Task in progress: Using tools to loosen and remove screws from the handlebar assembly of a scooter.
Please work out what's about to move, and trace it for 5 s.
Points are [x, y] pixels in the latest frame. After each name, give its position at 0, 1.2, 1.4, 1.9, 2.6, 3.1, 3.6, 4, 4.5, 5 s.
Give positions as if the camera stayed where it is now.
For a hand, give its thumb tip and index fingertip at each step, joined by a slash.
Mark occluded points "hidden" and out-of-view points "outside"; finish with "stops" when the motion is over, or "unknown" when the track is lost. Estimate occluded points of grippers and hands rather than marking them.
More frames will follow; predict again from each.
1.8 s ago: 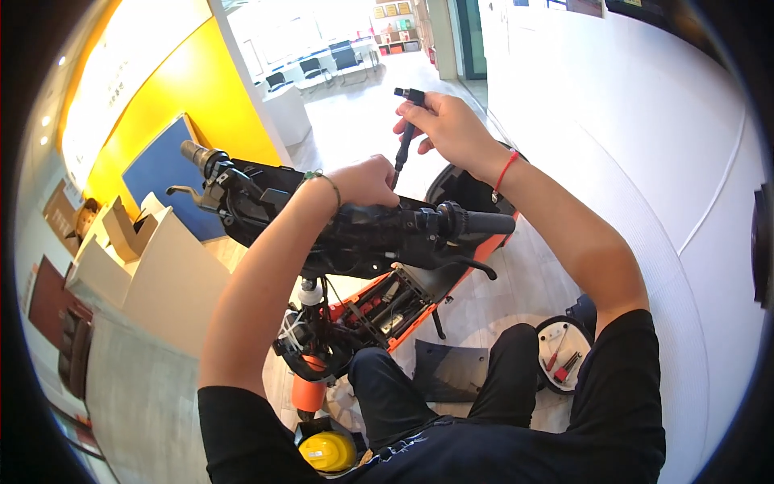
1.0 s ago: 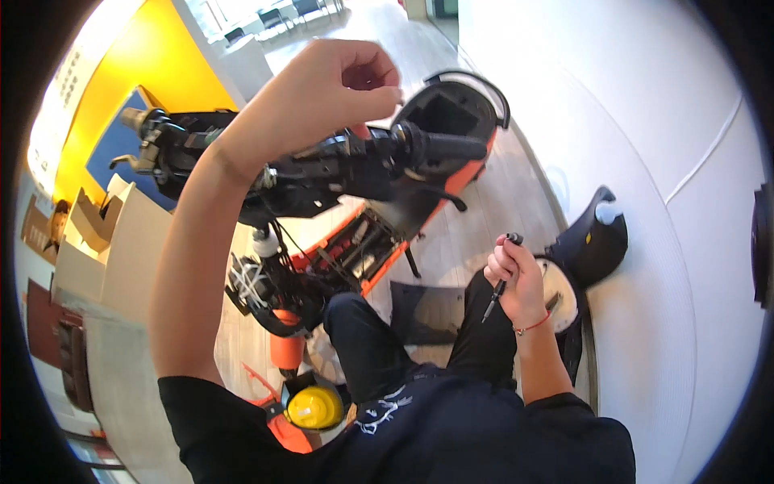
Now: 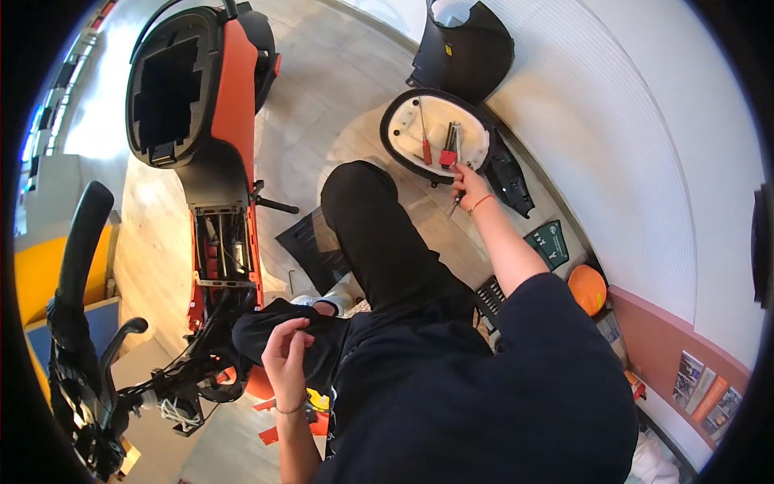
black ratchet screwdriver: [458, 197] [401, 76] [147, 24] hidden hidden hidden hidden hidden hidden hidden
left hand: [299, 333]/[303, 322] [197, 380]/[188, 371] [177, 409]/[168, 406] [101, 458]/[89, 438] [103, 452]/[80, 416] [102, 448]/[78, 410] [102, 444]/[78, 410] unknown
right hand: [455, 162]/[449, 166] [416, 40]/[412, 30] unknown

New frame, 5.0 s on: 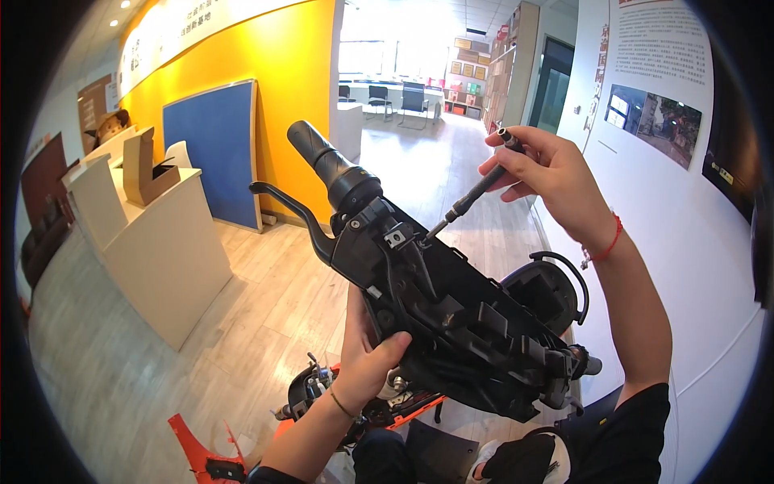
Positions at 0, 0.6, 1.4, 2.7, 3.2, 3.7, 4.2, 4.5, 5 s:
black ratchet screwdriver: [476, 190] [477, 182] [470, 175] [459, 171] [467, 175] [465, 171] [450, 158] [463, 173] [451, 169]
black scooter handlebar assembly: [453, 318] [452, 310] [451, 293] [452, 289] [454, 285] [450, 286] [450, 295] [445, 292] [438, 294]
left hand: [409, 334]/[378, 265] [407, 328]/[376, 258] [399, 314]/[380, 253] [400, 308]/[375, 251] [402, 307]/[375, 249] [400, 308]/[374, 248] [394, 305]/[378, 252] [375, 296]/[389, 269] [383, 307]/[374, 261]
right hand: [508, 145]/[494, 141] [493, 127]/[492, 156] [513, 149]/[485, 133] [486, 128]/[492, 154] [493, 133]/[478, 131] [491, 137]/[478, 123] [460, 107]/[465, 118] [506, 157]/[486, 139] [493, 139]/[491, 133]

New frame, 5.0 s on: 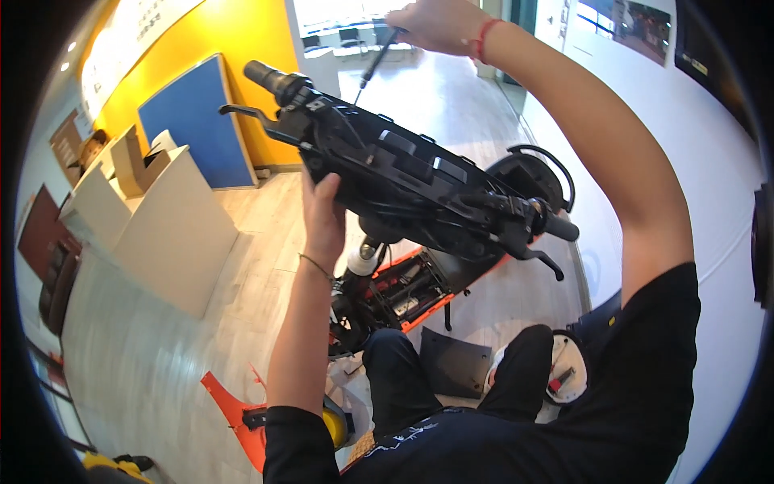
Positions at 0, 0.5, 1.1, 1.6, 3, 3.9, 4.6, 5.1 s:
right hand: [406, 28]/[407, 26] [393, 28]/[400, 36] [394, 29]/[377, 26] [371, 12]/[380, 16] [379, 12]/[383, 20] outside/[365, 18] [378, 14]/[392, 24] [399, 14]/[383, 18]

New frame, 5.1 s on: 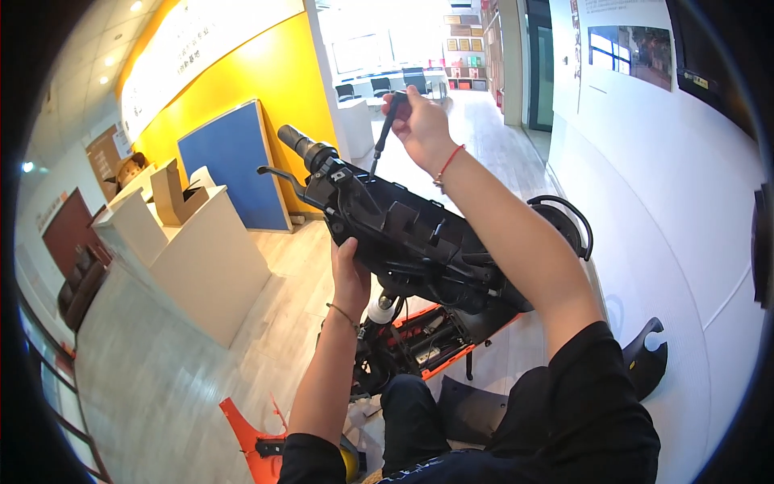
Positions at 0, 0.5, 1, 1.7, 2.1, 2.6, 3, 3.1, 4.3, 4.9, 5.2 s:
left hand: [350, 239]/[354, 216] [352, 238]/[355, 215] [352, 239]/[355, 215] [325, 191]/[323, 184] [391, 142]/[387, 142] stops
right hand: [410, 87]/[397, 91] [389, 86]/[386, 92] [399, 86]/[381, 92] [391, 86]/[393, 93] [386, 103]/[383, 95] [381, 98]/[400, 102] [401, 110]/[389, 103] [394, 112]/[390, 100] [387, 104]/[389, 111] [380, 105]/[390, 104] [378, 101]/[392, 109]

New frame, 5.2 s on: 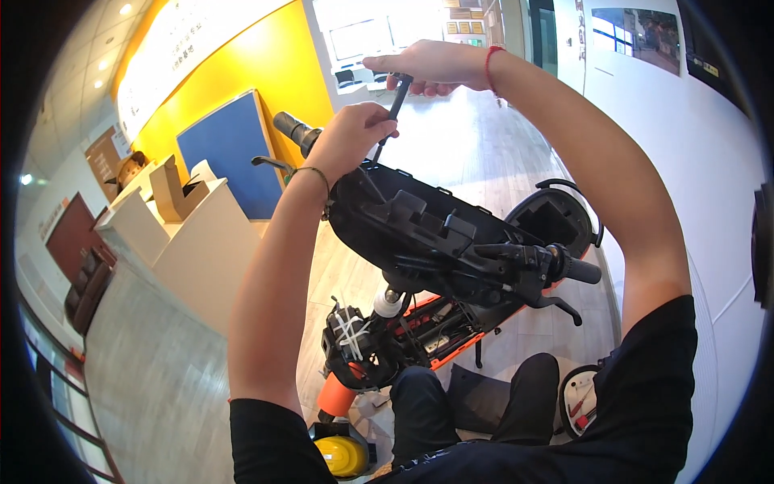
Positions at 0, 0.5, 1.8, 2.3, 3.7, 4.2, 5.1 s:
black ratchet screwdriver: [394, 111] [393, 111] [381, 112] [375, 115] [381, 117] [399, 114] [581, 207]
left hand: [392, 125]/[387, 125] [397, 128]/[389, 126] [390, 129]/[376, 128] [388, 123]/[373, 121] [396, 133]/[370, 134] [381, 108]/[379, 131] [463, 272]/[471, 269]
right hand: [379, 82]/[395, 90] [410, 91]/[386, 85] [374, 78]/[399, 99] [360, 83]/[389, 92] [372, 83]/[390, 105] [404, 71]/[407, 94] [614, 192]/[585, 190]

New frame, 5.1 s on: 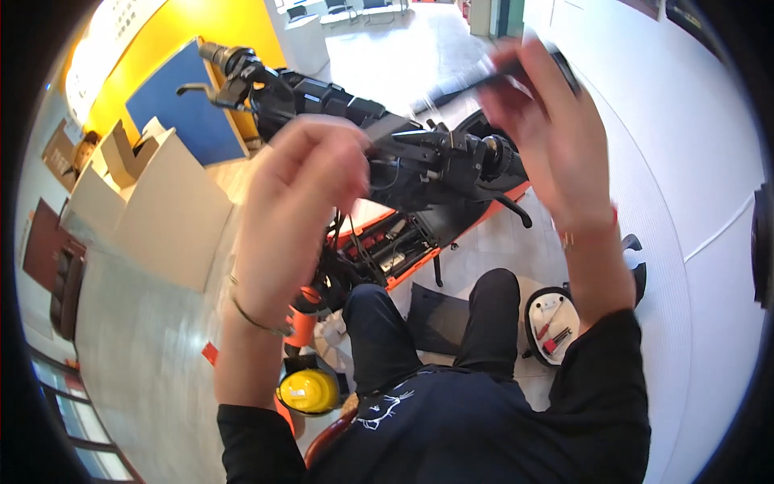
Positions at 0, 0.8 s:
black ratchet screwdriver: [484, 76] [492, 347]
left hand: [341, 152]/[355, 150] [450, 363]/[455, 372]
right hand: [523, 57]/[489, 59] [475, 362]/[473, 357]

